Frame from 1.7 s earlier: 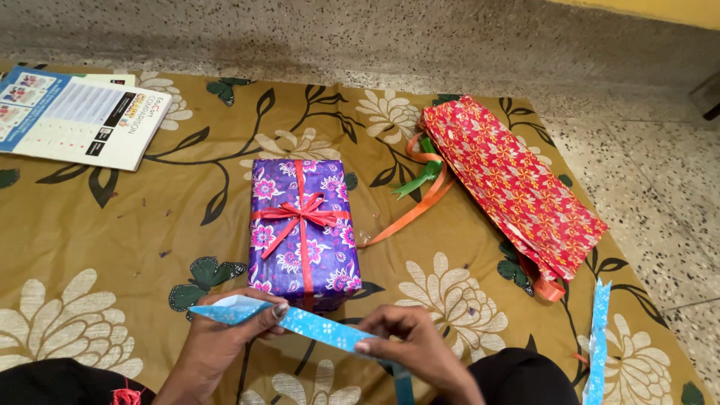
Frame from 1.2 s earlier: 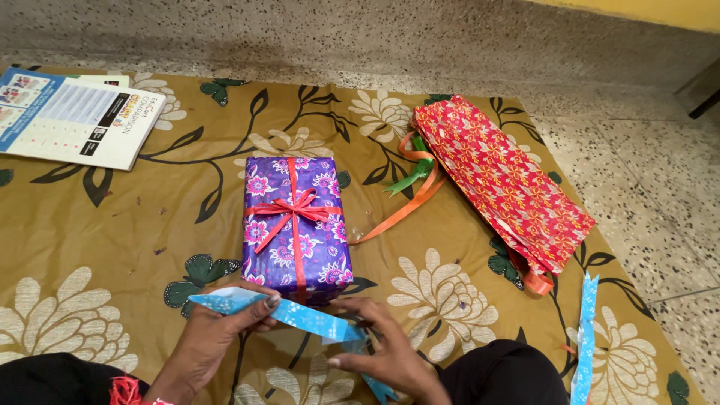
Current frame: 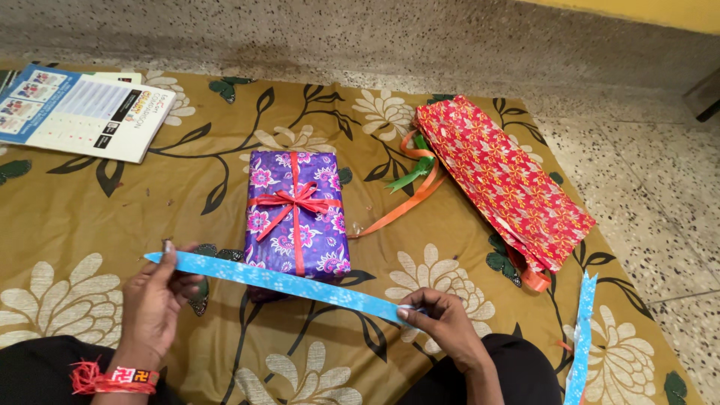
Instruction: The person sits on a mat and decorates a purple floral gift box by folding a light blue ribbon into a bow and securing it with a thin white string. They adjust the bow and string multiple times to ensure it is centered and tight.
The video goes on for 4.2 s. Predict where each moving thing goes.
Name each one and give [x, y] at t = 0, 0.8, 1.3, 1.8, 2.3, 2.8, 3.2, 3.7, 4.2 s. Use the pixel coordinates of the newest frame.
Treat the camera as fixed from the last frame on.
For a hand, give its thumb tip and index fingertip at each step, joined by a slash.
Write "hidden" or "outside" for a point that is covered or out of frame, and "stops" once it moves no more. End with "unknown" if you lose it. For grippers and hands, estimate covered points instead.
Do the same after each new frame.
light blue patterned ribbon: [283, 283] [279, 225] [310, 215] [316, 189] [295, 144] [313, 111] [266, 183] [266, 187] [252, 181]
left hand: [169, 250]/[191, 250] [131, 180]/[158, 180] [210, 222]/[196, 206] [342, 230]/[351, 229] [275, 132]/[283, 140] [325, 136]/[330, 144] [300, 200]/[299, 192] [298, 204]/[299, 188] [301, 199]/[300, 180]
right hand: [402, 314]/[400, 310] [421, 267]/[423, 265] [395, 270]/[392, 253] [375, 231]/[377, 200] [361, 246]/[358, 210] [362, 259]/[352, 216] [355, 248]/[349, 222] [344, 210]/[342, 199] [334, 201]/[332, 192]

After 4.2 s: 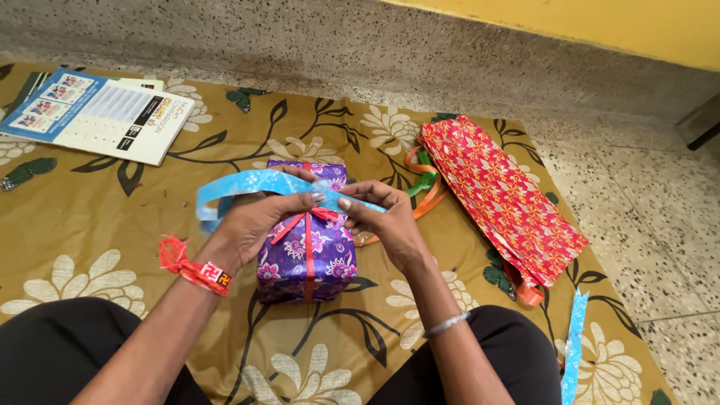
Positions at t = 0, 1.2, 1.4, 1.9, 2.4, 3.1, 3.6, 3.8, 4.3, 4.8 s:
light blue patterned ribbon: [270, 181] [279, 200] [281, 203] [280, 210] [306, 200] [299, 211] [337, 249] [348, 283] [340, 272] [338, 298]
left hand: [314, 199]/[314, 182] [307, 210]/[311, 198] [316, 215]/[320, 205] [329, 227]/[325, 221] [323, 224]/[321, 231] [264, 179]/[269, 174] [347, 267]/[347, 268] [350, 276]/[341, 278] [351, 292]/[345, 270] [327, 223]/[326, 228]
right hand: [344, 203]/[342, 194] [342, 243]/[352, 231] [336, 252]/[346, 218] [325, 254]/[338, 231] [340, 244]/[339, 234] [390, 260]/[388, 253] [346, 246]/[339, 225] [345, 241]/[337, 238] [344, 247]/[338, 244] [329, 260]/[325, 259]

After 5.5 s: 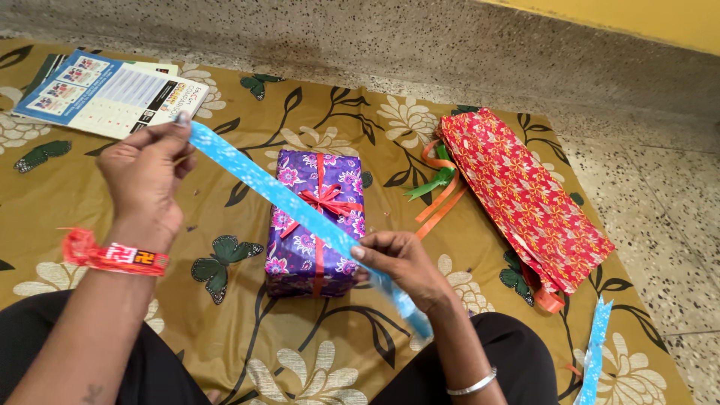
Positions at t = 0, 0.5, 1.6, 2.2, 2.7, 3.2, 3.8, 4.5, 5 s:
light blue patterned ribbon: [306, 216] [268, 189] [323, 208] [297, 193] [300, 195] stops
left hand: [184, 120]/[182, 126] [110, 111]/[107, 119] [333, 223]/[339, 224] [297, 198]/[300, 204] [286, 190]/[288, 195] [286, 188]/[287, 194] [287, 188]/[289, 191] [288, 187]/[291, 192] [290, 190]/[294, 195]
right hand: [356, 251]/[351, 256] [401, 250]/[397, 247] [352, 247]/[354, 229] [361, 255]/[365, 233] [362, 257]/[365, 242] [363, 256]/[362, 244] [362, 256]/[362, 245] [355, 265]/[357, 251] [357, 257]/[356, 250]

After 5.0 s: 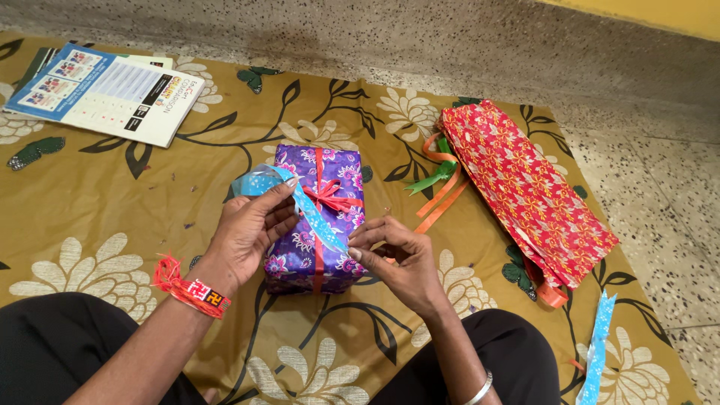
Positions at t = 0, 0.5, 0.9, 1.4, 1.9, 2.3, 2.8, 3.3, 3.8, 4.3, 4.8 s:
light blue patterned ribbon: [298, 195] [299, 195] [299, 196] [299, 197] [299, 197] [301, 197] [337, 235] [260, 232] [253, 230] stops
left hand: [286, 187]/[291, 191] [290, 190]/[294, 196] [289, 189]/[292, 194] [289, 189]/[292, 193] [289, 188]/[292, 193] [292, 188]/[296, 195] [327, 221]/[315, 262] [352, 242]/[364, 257] [347, 235]/[346, 253] [348, 246]/[344, 252] [346, 244]/[342, 253]
right hand: [354, 255]/[353, 248] [360, 255]/[357, 250] [350, 269]/[352, 253] [350, 267]/[350, 253] [354, 258]/[350, 252] [363, 241]/[358, 244] [383, 227]/[376, 226] [376, 230]/[371, 230] [357, 241]/[353, 240] stops

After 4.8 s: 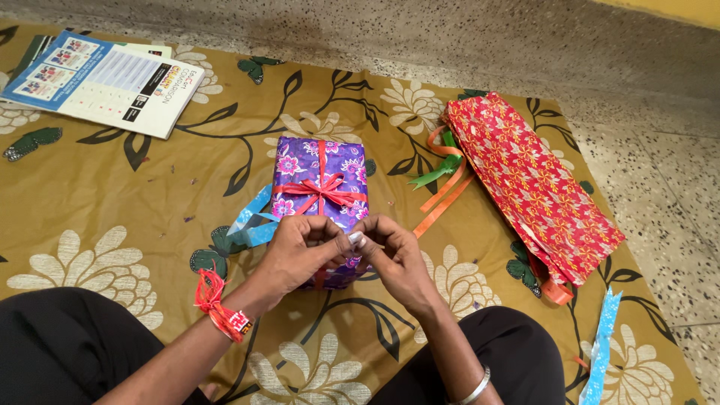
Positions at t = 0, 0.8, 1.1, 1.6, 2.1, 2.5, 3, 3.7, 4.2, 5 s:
light blue patterned ribbon: [253, 223] [353, 176] [344, 176] [310, 174] [307, 189] [305, 195] [311, 188] [312, 185] [310, 192] [318, 197]
left hand: [349, 239]/[345, 247] [292, 197]/[291, 212] [323, 205]/[315, 200] [367, 255]/[352, 209] [363, 244]/[364, 220] [328, 206]/[335, 209] [315, 198]/[319, 200] [321, 202]/[329, 204] [338, 220]/[342, 223] [338, 237]/[338, 233]
right hand: [359, 239]/[353, 237] [448, 202]/[441, 200] [430, 206]/[423, 204] [386, 225]/[378, 226] [379, 234]/[367, 234] [409, 217]/[398, 219] [415, 213]/[404, 215] [383, 232]/[372, 238] [368, 240]/[363, 232] [356, 249]/[360, 241]

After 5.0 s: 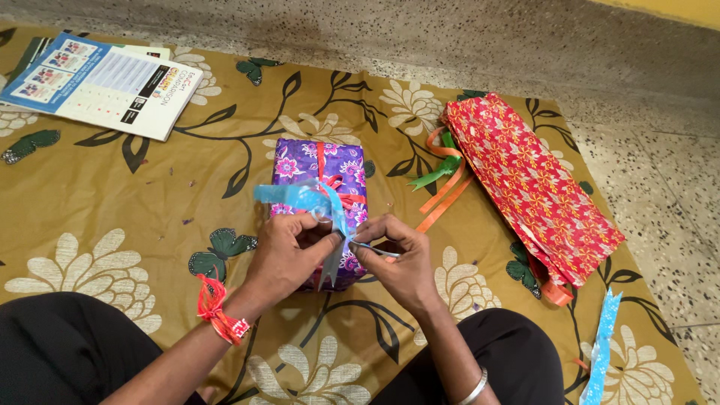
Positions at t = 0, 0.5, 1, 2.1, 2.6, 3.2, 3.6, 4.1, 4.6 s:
light blue patterned ribbon: [317, 199] [318, 210] [318, 210] [313, 191] [331, 189] [335, 190] [338, 191] [320, 218] [309, 210]
left hand: [337, 239]/[337, 235] [344, 248]/[348, 246] [343, 245]/[348, 245] [331, 229]/[327, 225] [344, 248]/[340, 244] [342, 244]/[337, 244] [336, 241]/[332, 232] [354, 257]/[365, 257] [335, 232]/[346, 233]
right hand: [355, 251]/[359, 243] [377, 232]/[377, 222] [367, 242]/[365, 230] [363, 266]/[355, 244] [351, 255]/[350, 218] [359, 246]/[355, 237] [362, 244]/[357, 238] [366, 238]/[360, 229] [353, 249]/[354, 240]

